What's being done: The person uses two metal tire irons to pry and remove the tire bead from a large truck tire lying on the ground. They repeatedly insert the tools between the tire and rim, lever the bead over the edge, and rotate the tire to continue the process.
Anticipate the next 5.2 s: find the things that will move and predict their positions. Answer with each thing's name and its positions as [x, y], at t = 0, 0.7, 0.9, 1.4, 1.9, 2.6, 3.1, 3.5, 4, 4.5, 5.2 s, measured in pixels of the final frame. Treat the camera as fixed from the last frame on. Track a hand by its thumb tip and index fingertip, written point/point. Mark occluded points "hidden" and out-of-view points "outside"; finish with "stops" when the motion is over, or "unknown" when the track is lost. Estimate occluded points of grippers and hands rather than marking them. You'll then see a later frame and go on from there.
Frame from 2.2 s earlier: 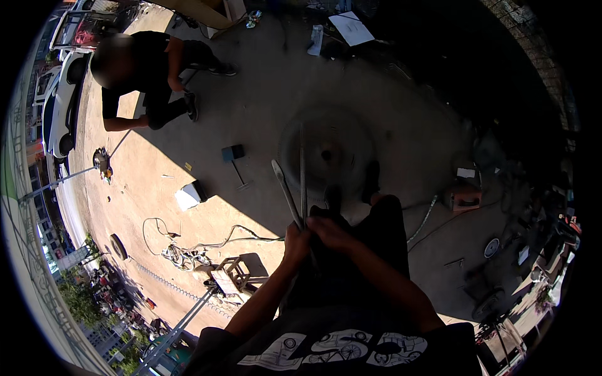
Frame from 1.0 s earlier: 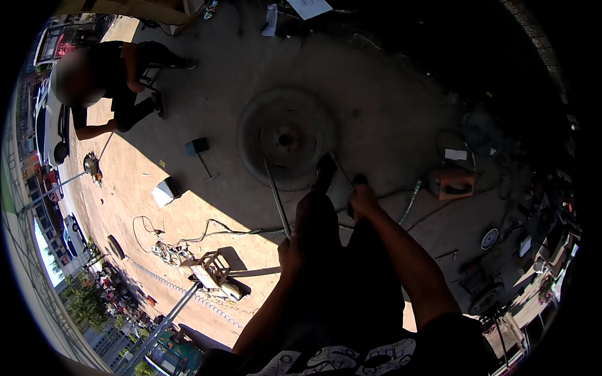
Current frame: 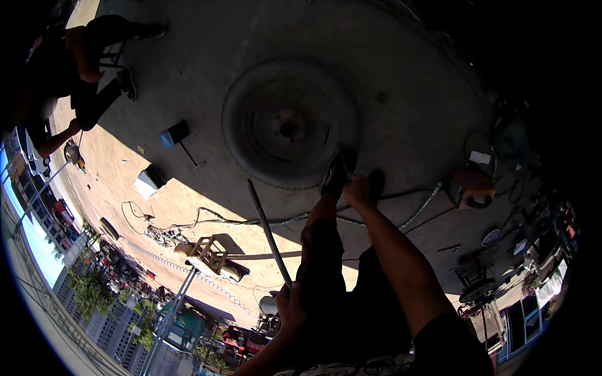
long metal tire iron: [271, 239] [265, 230] [263, 223] [275, 240] [280, 244] [257, 214] [259, 213] [261, 217] [262, 216] [276, 223] [287, 234]
flat-tipped metal tire iron: [347, 172] [343, 166] [332, 172] [337, 164] [344, 165] [344, 164] [339, 160] [341, 159] [346, 161] [355, 160] [356, 139]
left hand: [296, 283]/[303, 296] [292, 275]/[302, 290] [288, 269]/[299, 286] [301, 280]/[314, 294] [310, 288]/[316, 299] [287, 260]/[298, 275] [289, 260]/[300, 276] [295, 268]/[309, 281] [294, 265]/[303, 279] [310, 279]/[317, 291] [314, 280]/[324, 292]
right hand: [349, 183]/[351, 178] [338, 176]/[344, 173] [324, 181]/[330, 177] [328, 173]/[334, 169] [338, 175]/[344, 173] [342, 175]/[346, 174] [334, 174]/[340, 169] [337, 170]/[341, 169] [345, 171]/[350, 167] [354, 172]/[357, 169] [355, 141]/[358, 136]

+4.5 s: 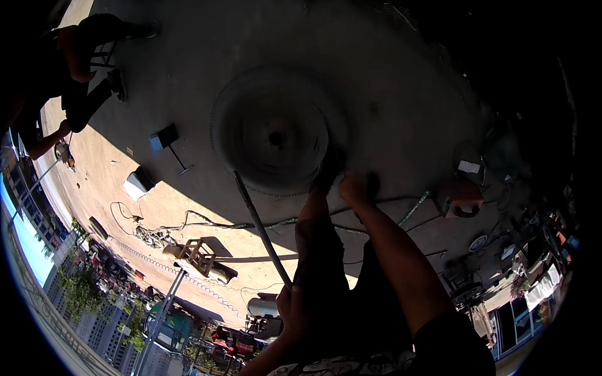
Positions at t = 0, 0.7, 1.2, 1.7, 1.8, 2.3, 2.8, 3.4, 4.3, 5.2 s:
long metal tire iron: [264, 235] [274, 245] [283, 264] [211, 284] [206, 279] [184, 244] [200, 259] [183, 252] [208, 240] [220, 251]
flat-tipped metal tire iron: [343, 171] [346, 152] [330, 123] [321, 111] [316, 109] [308, 106] [274, 111] [215, 106] [200, 100] [184, 137]
left hand: [296, 290]/[302, 301] [300, 291]/[310, 302] [311, 306]/[323, 315] [241, 314]/[252, 321] [230, 306]/[240, 315] [195, 276]/[203, 286] [211, 286]/[222, 294] [189, 278]/[196, 283] [212, 270]/[209, 262] [232, 292]/[227, 283]
right hand: [342, 184]/[345, 181] [344, 154]/[348, 148] [324, 119]/[329, 114] [314, 115]/[323, 109] [310, 113]/[319, 106] [308, 120]/[315, 110] [273, 118]/[279, 106] [212, 110]/[217, 95] [200, 107]/[203, 97] [183, 140]/[186, 135]

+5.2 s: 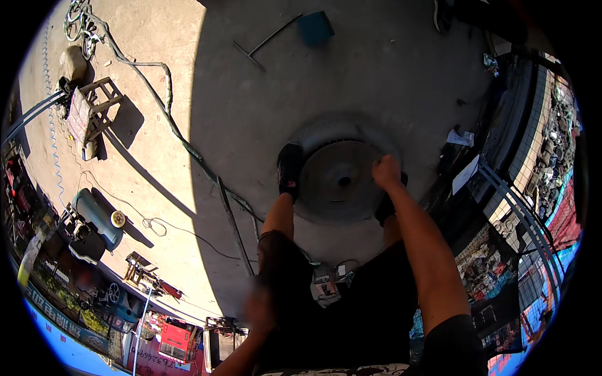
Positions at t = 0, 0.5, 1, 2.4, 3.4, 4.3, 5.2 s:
large tire on steel rim: [343, 172] [343, 172] [343, 172] [336, 181] [345, 169] [314, 210] [319, 179]
long metal tire iron: [237, 234] [253, 270] [301, 305] [276, 223] [223, 218] [219, 228] [274, 225]
flat-tipped metal tire iron: [376, 160] [363, 176] [312, 308] [277, 245] [232, 241] [229, 245] [273, 248]
left hand: [272, 302]/[267, 292] [273, 305]/[273, 310] [305, 316]/[301, 316] [284, 241]/[278, 246] [237, 233]/[236, 236] [231, 236]/[232, 242] [279, 243]/[276, 244]
right hand: [376, 164]/[380, 165] [362, 187]/[365, 188] [317, 320]/[313, 321] [354, 236]/[347, 226] [359, 208]/[392, 211] [360, 268]/[359, 245] [344, 230]/[336, 222]

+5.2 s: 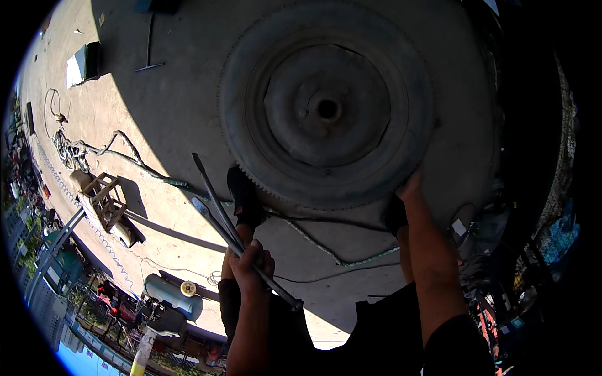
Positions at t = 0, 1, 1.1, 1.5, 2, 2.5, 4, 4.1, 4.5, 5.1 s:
large tire on steel rim: [326, 107] [314, 117] stops
long metal tire iron: [219, 209] [242, 271] [222, 277] [218, 366] [459, 353] hidden [432, 285] [436, 278] [467, 244] [410, 242]
flat-tipped metal tire iron: [245, 256] [243, 308] [246, 324] [353, 326] [360, 317] [375, 356] [346, 294] [354, 284] [396, 267] [377, 267]
left hand: [253, 241]/[254, 245] [257, 318]/[246, 323] [230, 316]/[229, 323] outside outside unknown
right hand: [421, 157]/[404, 155] [250, 354]/[251, 350] [249, 353]/[243, 354] [332, 345]/[325, 351] [332, 335]/[333, 344] [351, 374]/outside [337, 305]/[331, 302] [340, 298]/[334, 295] [393, 275]/[387, 274] [370, 280]/[364, 277]

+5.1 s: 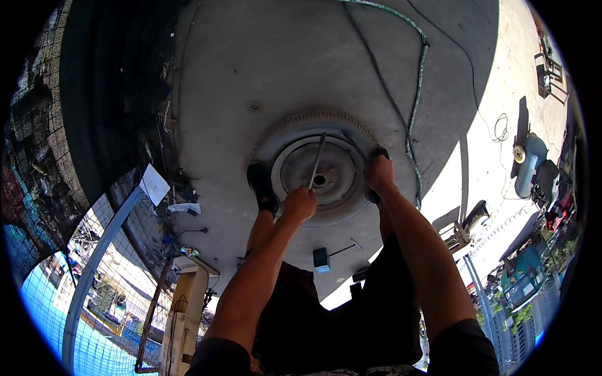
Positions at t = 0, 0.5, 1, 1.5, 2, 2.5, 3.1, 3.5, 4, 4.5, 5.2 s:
long metal tire iron: [315, 169] [356, 159] [381, 144] [389, 121] [379, 132] [382, 143] [384, 150] [370, 151] [356, 139] [367, 150] [368, 175]
flat-tipped metal tire iron: [360, 152] [394, 160] [401, 157] [405, 154] [404, 153] [412, 166] [402, 168] [388, 176] [379, 178] [381, 183] [387, 190]
left hand: [313, 190]/[308, 197] [357, 171]/[343, 176] [379, 155]/[367, 153] [391, 117]/[382, 114] [377, 132]/[370, 124] [382, 154]/[374, 147] [384, 164]/[378, 159] [369, 159]/[362, 152] [352, 132]/[346, 130] [365, 150]/[359, 147] [363, 187]/[357, 185]
right hand: [371, 168]/[373, 166] [402, 177]/[401, 174] [404, 176]/[404, 174] [407, 170]/[405, 171] [406, 169]/[404, 171] [417, 179]/[415, 178] [407, 176]/[405, 175] [392, 178]/[389, 182] [377, 186]/[376, 187] [378, 195]/[377, 196] [385, 202]/[384, 202]

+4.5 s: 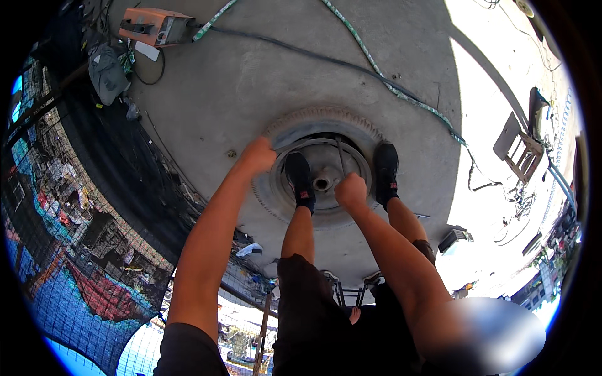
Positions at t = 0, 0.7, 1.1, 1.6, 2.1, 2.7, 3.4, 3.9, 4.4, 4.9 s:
long metal tire iron: [279, 149] [309, 169] [314, 175] [301, 170] [282, 136] [319, 144] [336, 170] [331, 170] [331, 166] [323, 169]
flat-tipped metal tire iron: [342, 164] [362, 166] [364, 160] [344, 171] [323, 143] [351, 140] [406, 176] [403, 165] [399, 167] [386, 164]
left hand: [270, 154]/[268, 152] [304, 188]/[300, 188] [315, 201]/[312, 198] [290, 187]/[288, 185] [273, 157]/[272, 162] [333, 173]/[321, 173] [346, 181]/[338, 180] [336, 171]/[327, 168] [338, 168]/[330, 164] [330, 167]/[324, 162]
right hand: [343, 183]/[346, 182] [365, 184]/[367, 182] [366, 176]/[370, 179] [341, 192]/[342, 190] [314, 169]/[323, 163] [357, 166]/[358, 167] [422, 189]/[418, 190] [422, 171]/[418, 167] [411, 175]/[413, 180] [400, 169]/[403, 174]

